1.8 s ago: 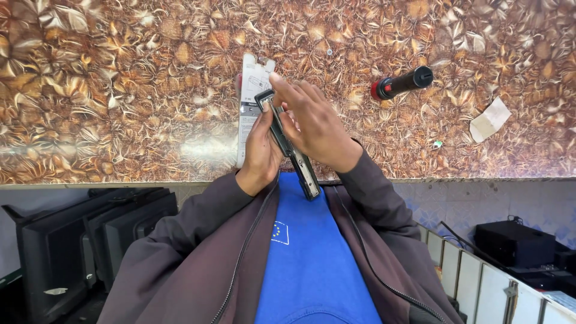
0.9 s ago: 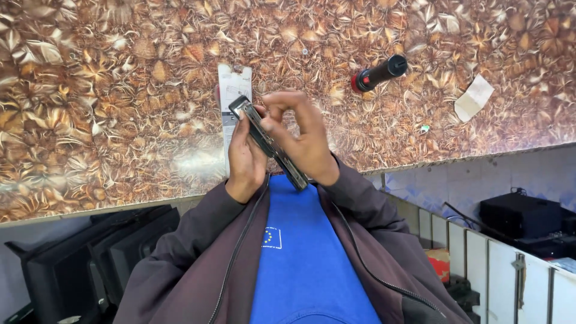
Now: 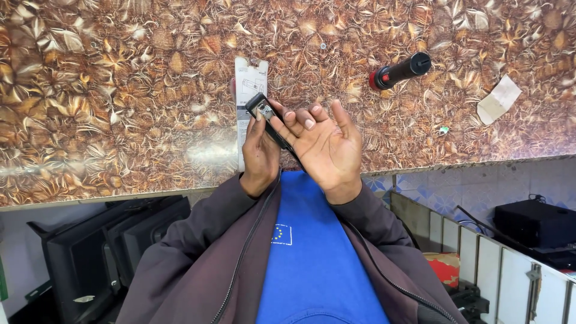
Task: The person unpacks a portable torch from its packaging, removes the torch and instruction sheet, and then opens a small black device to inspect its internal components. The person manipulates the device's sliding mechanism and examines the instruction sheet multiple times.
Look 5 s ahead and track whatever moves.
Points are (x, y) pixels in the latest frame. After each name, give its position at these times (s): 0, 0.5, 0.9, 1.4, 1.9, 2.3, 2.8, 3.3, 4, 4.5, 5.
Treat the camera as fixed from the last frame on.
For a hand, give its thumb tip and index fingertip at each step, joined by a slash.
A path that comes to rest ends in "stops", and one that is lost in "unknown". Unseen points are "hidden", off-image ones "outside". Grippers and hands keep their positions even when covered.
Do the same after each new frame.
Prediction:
left hand: (256, 115)/(267, 96) (259, 113)/(272, 98) (261, 113)/(273, 98) (261, 111)/(273, 99) (263, 112)/(273, 98) (267, 111)/(283, 99) (272, 113)/(278, 100) (261, 111)/(272, 104) (253, 106)/(280, 102) stops
right hand: (338, 104)/(319, 114) (335, 100)/(316, 109) (332, 98)/(314, 109) (330, 101)/(314, 110) (326, 101)/(312, 109) (326, 102)/(310, 109) (322, 103)/(307, 109) (311, 108)/(299, 114) (324, 116)/(309, 118) (294, 122)/(267, 110) (293, 123)/(269, 111)

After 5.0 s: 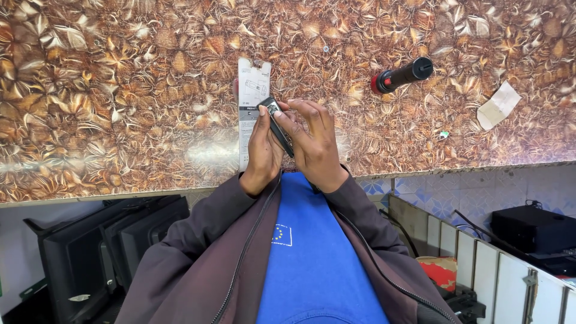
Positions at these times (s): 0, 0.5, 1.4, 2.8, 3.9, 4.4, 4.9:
left hand: (255, 109)/(282, 106) (256, 109)/(281, 103) (252, 105)/(275, 100) (259, 110)/(284, 110) (264, 112)/(286, 110) (246, 106)/(272, 101) (235, 107)/(259, 100)
right hand: (297, 125)/(273, 114) (295, 125)/(269, 113) (291, 128)/(271, 114) (280, 148)/(286, 153) (276, 146)/(280, 151) (303, 142)/(302, 121) (307, 170)/(302, 137)

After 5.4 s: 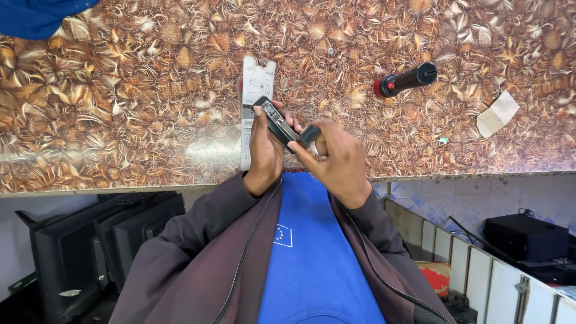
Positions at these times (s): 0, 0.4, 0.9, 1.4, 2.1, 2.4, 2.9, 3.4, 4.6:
black stapler: (288, 131) (290, 131) (294, 127) (300, 128) (331, 129) (327, 132) (325, 134) (320, 144) (326, 150)
torch package with white printed backing card: (256, 111) (256, 111) (256, 111) (256, 111) (259, 114) (258, 114) (259, 116) (265, 113) (292, 130)
left hand: (254, 109)/(280, 104) (259, 109)/(283, 107) (272, 113)/(293, 100) (277, 113)/(300, 106) (242, 106)/(239, 110) (245, 109)/(242, 116) (249, 113)/(246, 113) (251, 103)/(256, 101) (283, 116)/(289, 114)
right hand: (295, 143)/(310, 130) (293, 138)/(308, 124) (285, 127)/(301, 105) (285, 140)/(302, 117) (350, 115)/(321, 116) (351, 119)/(323, 117) (349, 124)/(327, 122) (325, 134)/(313, 134) (317, 143)/(309, 137)

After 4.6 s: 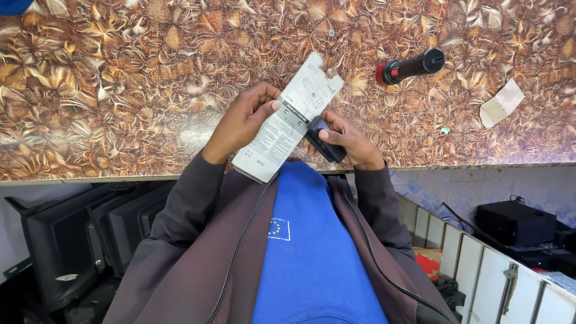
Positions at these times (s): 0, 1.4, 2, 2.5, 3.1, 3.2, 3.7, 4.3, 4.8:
black stapler: (325, 140) (334, 117) (325, 125) (324, 126) (314, 105) (314, 104) (336, 93) (340, 82) (340, 82)
torch package with white printed backing card: (289, 117) (292, 108) (304, 132) (299, 132) (283, 97) (282, 96) (288, 108) (293, 109) (293, 109)
left hand: (279, 102)/(285, 100) (280, 111)/(278, 107) (276, 102)/(275, 104) (270, 97)/(268, 98) (289, 37)/(277, 48) (295, 35)/(285, 46) (313, 61)/(308, 68) (320, 64)/(322, 58) (319, 63)/(325, 59)
right hand: (315, 132)/(306, 124) (324, 108)/(326, 92) (313, 121)/(316, 100) (311, 120)/(315, 101) (321, 85)/(312, 79) (320, 83)/(311, 78) (331, 87)/(325, 73) (328, 83)/(326, 63) (329, 83)/(323, 66)

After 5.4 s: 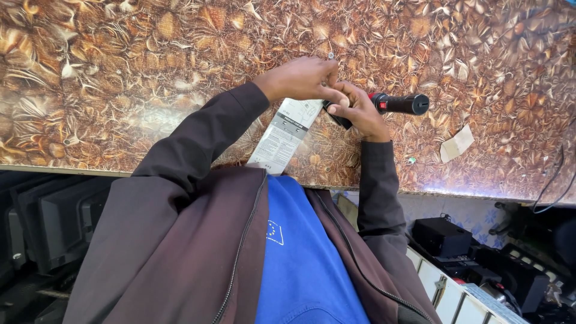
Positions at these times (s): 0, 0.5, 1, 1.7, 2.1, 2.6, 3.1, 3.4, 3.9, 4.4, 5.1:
black stapler: (338, 112) (342, 115) (341, 120) (334, 110) (336, 104) (331, 90) (327, 63) (325, 61) (328, 54) (334, 58) (313, 78)
torch package with white printed backing card: (288, 126) (288, 129) (288, 133) (286, 133) (285, 128) (290, 127) (300, 105) (302, 105) (306, 96) (302, 107) (306, 120)
left hand: (345, 100)/(330, 88) (338, 108)/(312, 91) (333, 111)/(312, 93) (325, 99)/(307, 93) (316, 77)/(306, 80) (342, 21)/(353, 55) outside/(340, 19) (322, 6)/(332, 10) outside/(335, 11) (324, 2)/(337, 26) (304, 78)/(298, 52)
right hand: (328, 109)/(329, 95) (332, 110)/(330, 92) (325, 115)/(327, 95) (336, 96)/(321, 79) (326, 62)/(317, 87) (305, 50)/(303, 64) (294, 43)/(297, 57) (295, 37)/(296, 56) (295, 37)/(296, 57) (297, 30)/(301, 49) (306, 84)/(308, 66)

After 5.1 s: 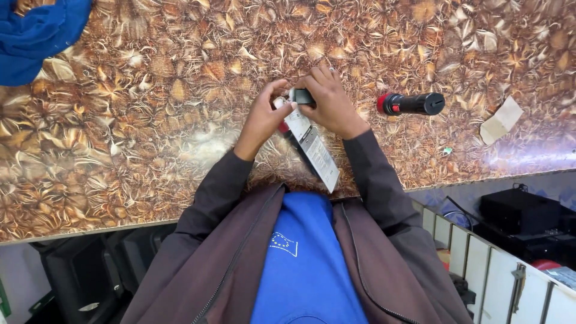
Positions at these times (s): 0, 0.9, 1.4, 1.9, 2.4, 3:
black stapler: (308, 97) (325, 97) (353, 153) (325, 190) (315, 195) (310, 197)
torch package with white printed backing card: (307, 142) (300, 154) (318, 181) stops
left hand: (296, 104)/(286, 80) (283, 119)/(284, 107) (329, 170)/(327, 126) (316, 176)/(328, 168) (291, 184)/(312, 161) (295, 182)/(318, 167)
right hand: (303, 105)/(299, 89) (324, 107)/(329, 85) (345, 163)/(357, 136) (332, 181)/(330, 160) (308, 185)/(303, 173) (311, 184)/(307, 171)

